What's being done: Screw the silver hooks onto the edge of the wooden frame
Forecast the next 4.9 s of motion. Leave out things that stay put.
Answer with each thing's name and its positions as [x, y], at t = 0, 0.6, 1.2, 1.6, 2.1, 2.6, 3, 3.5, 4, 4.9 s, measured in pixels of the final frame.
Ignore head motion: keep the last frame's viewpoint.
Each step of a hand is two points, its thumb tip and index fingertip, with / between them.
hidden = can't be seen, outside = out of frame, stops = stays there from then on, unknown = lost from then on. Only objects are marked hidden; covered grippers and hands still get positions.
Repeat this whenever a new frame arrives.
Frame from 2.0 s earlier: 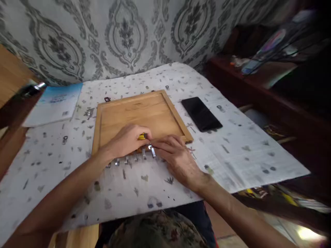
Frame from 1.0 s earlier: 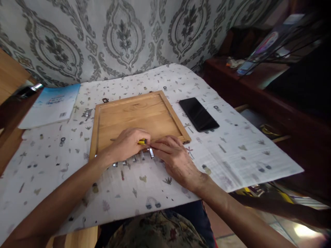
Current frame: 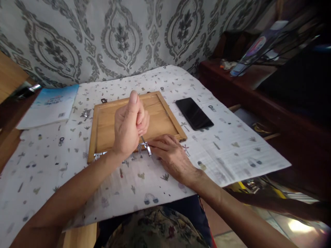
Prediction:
yellow and black screwdriver: [141, 134] [142, 135] [143, 136] [145, 127] [141, 126] [142, 126] [145, 127] [144, 126] stops
left hand: [131, 84]/[136, 124] [134, 89]/[135, 127] [134, 91]/[135, 128] [152, 93]/[150, 119] [153, 116]/[140, 110] [150, 113]/[163, 103] [154, 118]/[149, 122] [145, 116]/[152, 116] [147, 115]/[163, 100] [144, 120]/[146, 112]

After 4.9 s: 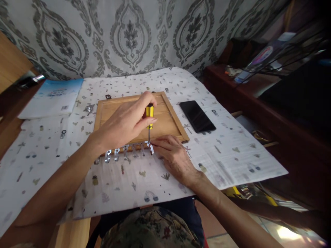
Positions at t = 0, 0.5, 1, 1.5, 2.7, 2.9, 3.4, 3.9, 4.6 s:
left hand: [151, 118]/[155, 110] [157, 122]/[155, 120] [157, 120]/[159, 114] [151, 118]/[155, 117] [157, 117]/[166, 106] [157, 120]/[159, 112] [157, 120]/[162, 111] [155, 118]/[163, 109] [158, 120]/[162, 112]

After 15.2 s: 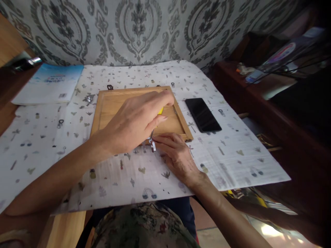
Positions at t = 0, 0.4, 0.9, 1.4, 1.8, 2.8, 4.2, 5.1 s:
yellow and black screwdriver: [160, 113] [160, 114] [158, 115] hidden hidden [162, 117] hidden [158, 106]
left hand: [162, 114]/[170, 108] [161, 114]/[171, 104] [158, 117]/[166, 108] [159, 118]/[173, 115] [160, 118]/[164, 111] [162, 120]/[165, 114] [159, 117]/[165, 113] [164, 118]/[168, 117]

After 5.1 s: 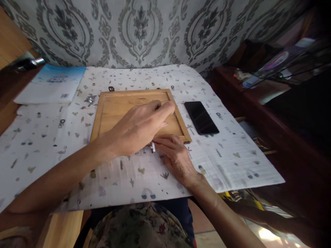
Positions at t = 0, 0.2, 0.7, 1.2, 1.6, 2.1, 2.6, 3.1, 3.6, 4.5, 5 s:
yellow and black screwdriver: [158, 108] [159, 108] [157, 108] hidden hidden hidden [160, 119] [161, 115] [163, 111] [162, 108] [161, 109]
left hand: [164, 120]/[168, 119] [161, 120]/[168, 122] [163, 123]/[167, 118] [162, 123]/[172, 118] [166, 121]/[167, 120] [166, 122]/[167, 124] [188, 110]/[173, 124] [183, 90]/[157, 119] [192, 100]/[169, 119] [190, 95]/[161, 120] [188, 96]/[161, 120]
right hand: [167, 152]/[147, 145] [167, 152]/[148, 146] [167, 151]/[148, 146] [166, 150]/[148, 147] [168, 152]/[149, 146] [167, 152]/[149, 147] [166, 152]/[147, 146] [165, 150]/[149, 147] [166, 151]/[147, 146] [166, 149]/[148, 146] [159, 150]/[157, 150]

